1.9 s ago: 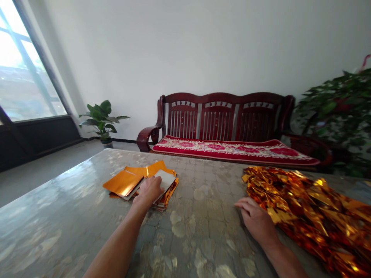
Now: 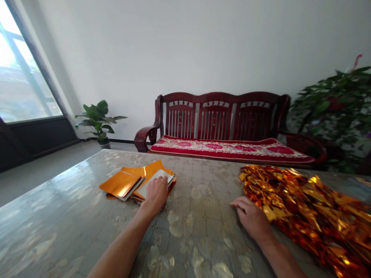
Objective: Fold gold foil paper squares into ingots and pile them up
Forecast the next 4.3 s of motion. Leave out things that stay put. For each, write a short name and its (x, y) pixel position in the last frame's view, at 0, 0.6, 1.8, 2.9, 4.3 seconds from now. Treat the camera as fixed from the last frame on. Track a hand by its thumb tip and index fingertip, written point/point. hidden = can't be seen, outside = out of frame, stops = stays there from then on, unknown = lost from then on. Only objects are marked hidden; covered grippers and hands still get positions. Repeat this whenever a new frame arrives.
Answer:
gold foil paper sheet with white back: (157, 179) (207, 202) (206, 200) (210, 203) (209, 203)
left hand: (166, 182)/(166, 185) (195, 200)/(198, 202) (200, 216)/(197, 220) (198, 213)/(196, 217) (198, 211)/(195, 216)
right hand: (238, 206)/(230, 207) (225, 213)/(214, 204) (219, 215)/(219, 219) (225, 218)/(227, 225) (225, 216)/(227, 223)

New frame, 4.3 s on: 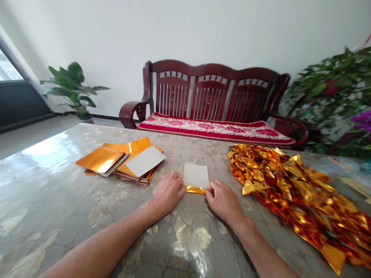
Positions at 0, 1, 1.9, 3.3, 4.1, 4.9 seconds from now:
gold foil paper sheet with white back: (196, 178) (195, 176) (196, 178) (196, 183) (196, 183) (194, 198)
left hand: (184, 185)/(182, 189) (190, 195)/(191, 195) (181, 199)/(182, 200) (194, 209)/(194, 210) (193, 210)/(194, 210) (201, 196)/(204, 191)
right hand: (210, 189)/(211, 195) (201, 194)/(194, 192) (217, 193)/(210, 196) (215, 187)/(217, 190) (217, 187)/(217, 182) (207, 198)/(206, 196)

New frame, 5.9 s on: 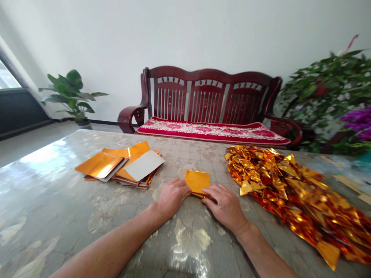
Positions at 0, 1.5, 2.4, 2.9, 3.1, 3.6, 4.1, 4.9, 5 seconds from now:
left hand: (192, 192)/(193, 193) (188, 188)/(182, 191) (189, 190)/(182, 187) (191, 200)/(192, 200) (187, 202)/(190, 201) (185, 198)/(185, 199) (186, 192)/(186, 193) (187, 187)/(188, 181) (188, 187)/(187, 179)
right hand: (204, 198)/(202, 192) (208, 192)/(208, 197) (207, 193)/(207, 194) (202, 197)/(196, 198) (207, 199)/(201, 200) (212, 198)/(208, 201) (210, 194)/(210, 198) (212, 188)/(211, 189) (213, 187)/(212, 188)

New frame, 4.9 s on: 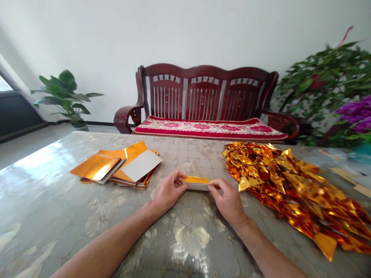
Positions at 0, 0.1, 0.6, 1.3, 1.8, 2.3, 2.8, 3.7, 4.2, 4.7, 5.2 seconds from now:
left hand: (186, 185)/(186, 179) (186, 186)/(185, 177) (183, 184)/(185, 177) (191, 194)/(192, 185) (192, 198)/(190, 196) (190, 191)/(190, 196) (188, 194)/(185, 199) (184, 187)/(182, 191) (183, 186)/(180, 190) stops
right hand: (211, 185)/(210, 186) (211, 185)/(210, 186) (213, 185)/(211, 178) (203, 194)/(201, 190) (201, 199)/(202, 198) (202, 195)/(201, 195) (202, 196)/(204, 201) (201, 187)/(202, 193) (202, 186)/(203, 192) stops

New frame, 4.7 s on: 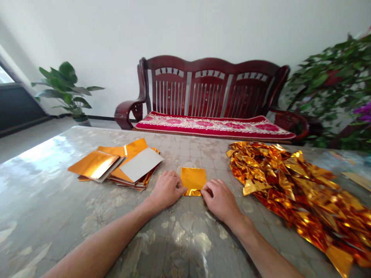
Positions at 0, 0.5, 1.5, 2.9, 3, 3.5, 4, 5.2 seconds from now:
gold foil paper sheet with white back: (193, 181) (193, 181) (193, 183) (188, 181) (185, 181) (183, 188) (182, 179) (197, 179)
left hand: (184, 187)/(180, 191) (185, 188)/(180, 189) (184, 192)/(179, 192) (182, 204)/(185, 202) (185, 205)/(189, 203) (193, 210)/(198, 210) (194, 195)/(203, 186) (189, 189)/(187, 193)
right hand: (206, 189)/(206, 195) (205, 189)/(207, 194) (204, 193)/(206, 197) (216, 190)/(209, 187) (214, 187)/(210, 185) (200, 190)/(201, 189) (204, 189)/(203, 195) (203, 192)/(202, 194)

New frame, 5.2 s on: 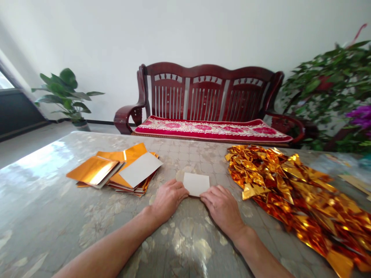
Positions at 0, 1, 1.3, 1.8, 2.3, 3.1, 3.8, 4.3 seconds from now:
gold foil paper sheet with white back: (197, 184) (196, 185) (196, 185) (195, 185) (196, 185) (197, 192) (195, 197) (194, 197)
left hand: (188, 193)/(187, 198) (186, 189)/(181, 192) (186, 189)/(181, 191) (188, 205)/(191, 203) (182, 203)/(189, 196) (187, 196)/(194, 196) (183, 193)/(190, 193) (183, 192)/(190, 191)
right hand: (203, 197)/(202, 198) (205, 193)/(205, 196) (204, 193)/(205, 193) (199, 200)/(197, 199) (221, 196)/(210, 192) (210, 203)/(196, 200) (202, 201)/(190, 198) (202, 202)/(191, 200)

